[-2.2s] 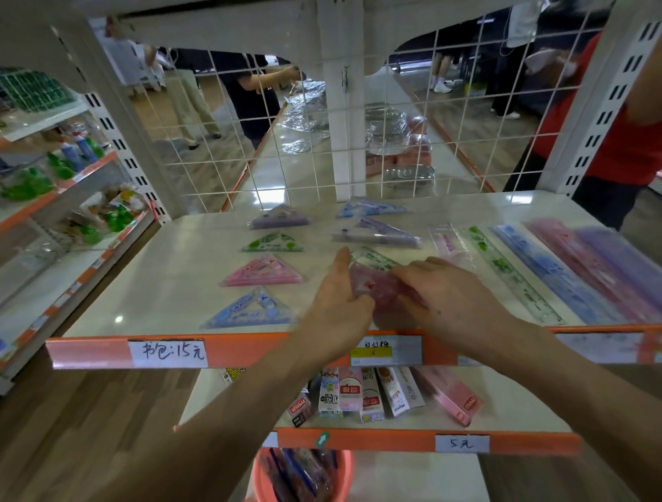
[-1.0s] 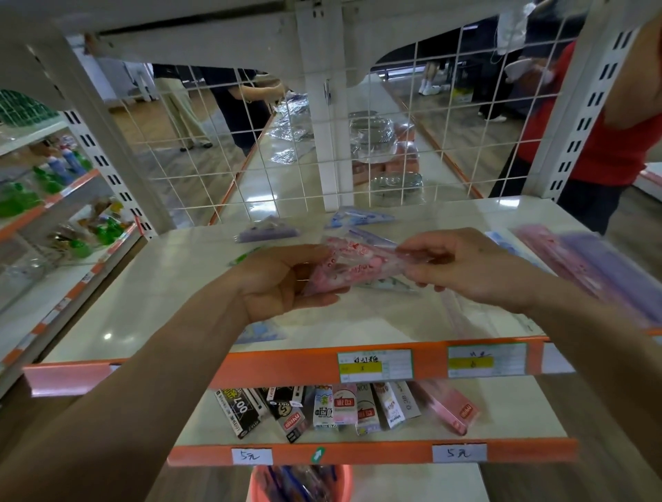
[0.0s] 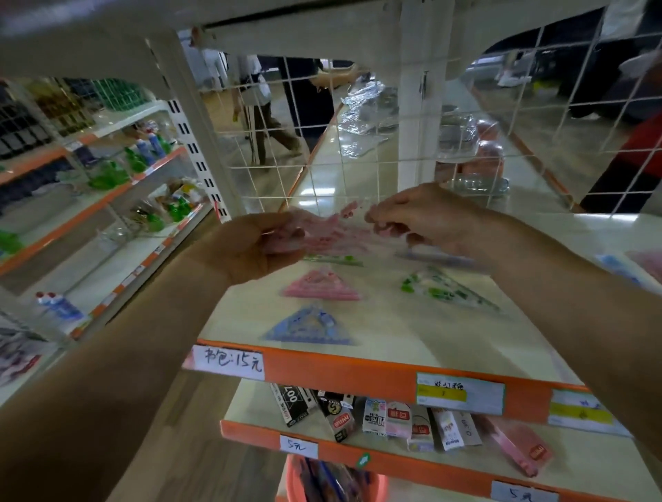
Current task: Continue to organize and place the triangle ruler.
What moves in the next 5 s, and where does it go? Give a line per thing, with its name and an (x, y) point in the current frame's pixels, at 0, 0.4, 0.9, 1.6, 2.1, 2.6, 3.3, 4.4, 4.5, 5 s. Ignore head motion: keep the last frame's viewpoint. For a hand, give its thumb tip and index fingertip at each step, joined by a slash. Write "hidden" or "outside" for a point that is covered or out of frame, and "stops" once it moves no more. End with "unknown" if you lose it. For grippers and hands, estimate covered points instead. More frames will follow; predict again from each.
stack of long pink triangle rulers: (305, 236) (245, 239) (262, 237) (264, 236) (276, 236) (442, 309) (454, 320) (462, 323) (448, 321) (442, 325)
small pink triangle ruler: (352, 219) (328, 255) (322, 283) (314, 281) (324, 284) stops
left hand: (297, 221)/(307, 222) (228, 227)/(236, 230) (246, 226)/(253, 231) (247, 224)/(253, 228) (256, 224)/(264, 226) (421, 291)/(443, 287) (445, 311)/(447, 269) (444, 283)/(448, 266) (425, 293)/(426, 270) (411, 308)/(412, 304)
right hand: (369, 214)/(370, 221) (343, 256)/(342, 261) (329, 265)/(328, 267) (312, 289)/(306, 258) (325, 276)/(323, 257) (453, 321)/(455, 320) (473, 331)/(462, 324) (469, 324)/(452, 317) (463, 323)/(451, 317) (462, 314)/(453, 312)

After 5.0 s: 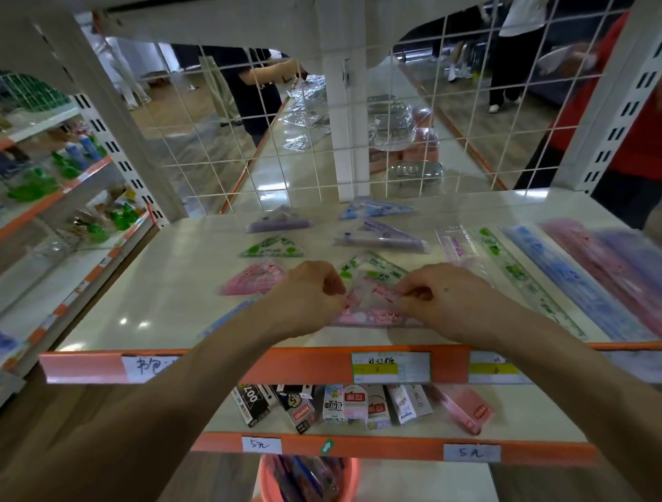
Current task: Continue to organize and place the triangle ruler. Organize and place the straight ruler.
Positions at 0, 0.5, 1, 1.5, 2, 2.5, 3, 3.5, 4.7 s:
stack of long pink triangle rulers: (372, 305) (374, 309) (370, 317) (403, 313) stops
stack of purple straight rulers: (633, 259) (633, 259) (633, 259) (633, 259) (633, 259) (633, 259) (633, 259) (649, 280) (661, 268)
left hand: (346, 292)/(347, 289) (362, 312)/(344, 283) (333, 294)/(329, 278) (245, 330)/(252, 293) (264, 289)/(273, 257) (501, 263)/(503, 252) (648, 266)/(642, 270) (651, 271)/(633, 278) (661, 237)/(657, 205)
right hand: (393, 293)/(386, 292) (383, 310)/(388, 289) (379, 312)/(398, 304) (270, 317)/(282, 321) (278, 305)/(284, 283) (543, 265)/(524, 245) outside (654, 291)/outside outside

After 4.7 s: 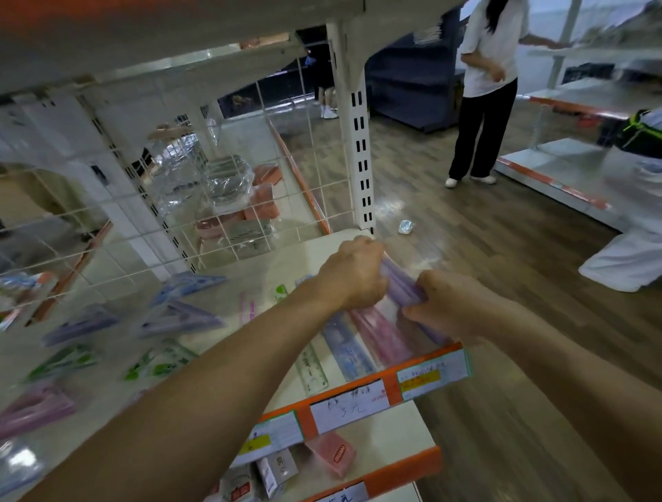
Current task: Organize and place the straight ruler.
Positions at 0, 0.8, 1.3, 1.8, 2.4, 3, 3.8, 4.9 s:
stack of purple straight rulers: (405, 292) (407, 249) (426, 245) (422, 231) (320, 255) (334, 290) (380, 248) (399, 270)
left hand: (385, 273)/(386, 243) (444, 237)/(436, 239) (442, 263)/(436, 251) (452, 238)/(449, 265) (328, 276)/(326, 272) (324, 290)/(328, 290) (388, 243)/(388, 245) (406, 273)/(407, 267)
right hand: (404, 301)/(419, 307) (401, 282)/(402, 275) (388, 233)/(388, 195) (396, 194)/(407, 151) (356, 243)/(335, 219) (371, 276)/(357, 269) (392, 201)/(375, 155) (386, 272)/(408, 273)

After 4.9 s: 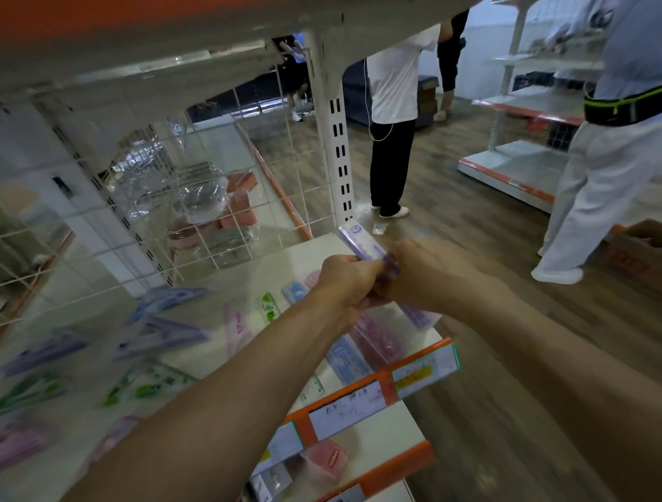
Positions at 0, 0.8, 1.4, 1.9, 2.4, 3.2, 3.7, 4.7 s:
stack of purple straight rulers: (386, 272) (389, 302) (389, 305) (389, 306) (396, 310) (393, 307) (395, 311) hidden
stack of pink straight rulers: (367, 331) (367, 331) (367, 331) (367, 331) (367, 331) (367, 331) (367, 331) (339, 323)
left hand: (393, 275)/(394, 269) (334, 262)/(334, 265) (329, 267)/(327, 272) (333, 266)/(339, 257) (357, 281)/(383, 267) (360, 283)/(371, 278) (364, 279)/(374, 278) (317, 323)/(334, 308)
right hand: (373, 275)/(395, 275) (379, 304)/(390, 290) (374, 309)/(385, 292) (376, 311)/(391, 289) (380, 312)/(397, 293) (390, 322)/(407, 306) (393, 329)/(415, 318) (334, 318)/(338, 303)

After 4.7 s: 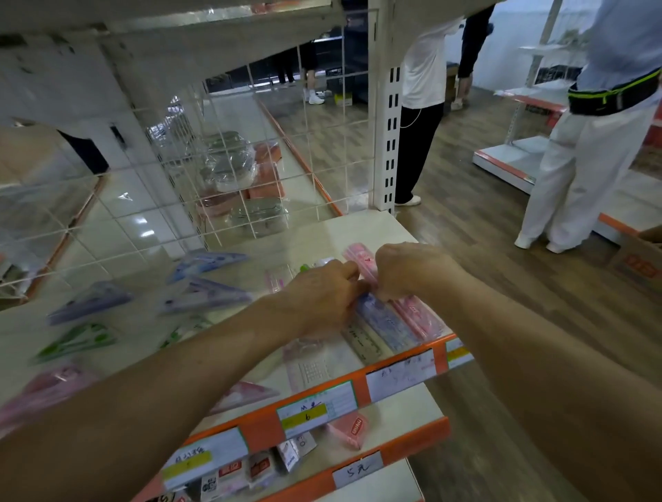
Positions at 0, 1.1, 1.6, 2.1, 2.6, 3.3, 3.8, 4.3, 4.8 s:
stack of pink straight rulers: (395, 292) (389, 276) (383, 216) (392, 217) (411, 207) (434, 260) (417, 272) (413, 284) (414, 291)
left hand: (364, 293)/(378, 281) (342, 267)/(353, 260) (401, 200)/(400, 198) (401, 192)/(395, 195) (402, 183)/(405, 190) (417, 236)/(420, 230) (373, 250)/(370, 249) (354, 249)/(357, 245) (325, 270)/(333, 278)
right hand: (382, 288)/(387, 274) (386, 260)/(389, 254) (373, 230)/(383, 233) (397, 223)/(391, 227) (393, 143)/(372, 149) (392, 187)/(373, 182) (374, 215)/(360, 215) (374, 244)/(373, 248) (354, 237)/(341, 228)

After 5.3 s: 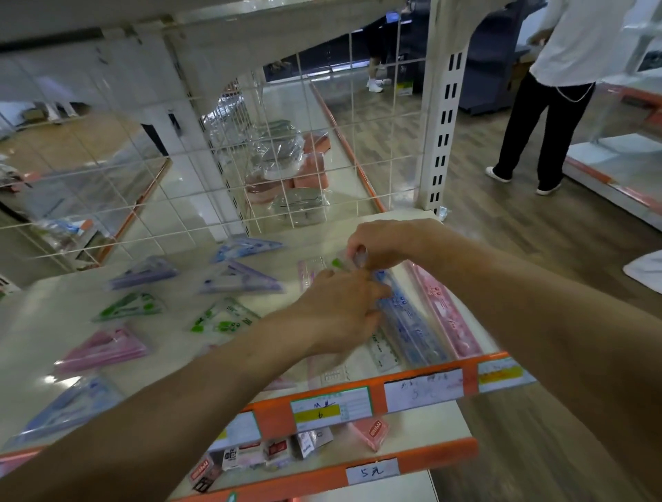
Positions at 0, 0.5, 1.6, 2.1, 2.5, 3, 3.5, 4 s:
stack of blue straight rulers: (401, 314) (397, 311) (400, 221) (401, 227) (410, 287) (403, 305) (406, 313) (406, 313)
left hand: (381, 302)/(395, 292) (403, 326)/(414, 303) (406, 226)/(408, 217) (399, 243)/(410, 234) (408, 285)/(422, 275) (381, 288)/(387, 282) (400, 309)/(406, 296) (448, 238)/(458, 219)
right hand: (364, 263)/(354, 267) (359, 259)/(370, 258) (381, 161)/(354, 159) (384, 157)/(357, 158) (384, 203)/(369, 197) (383, 244)/(377, 239) (391, 235)/(386, 229) (484, 285)/(514, 273)

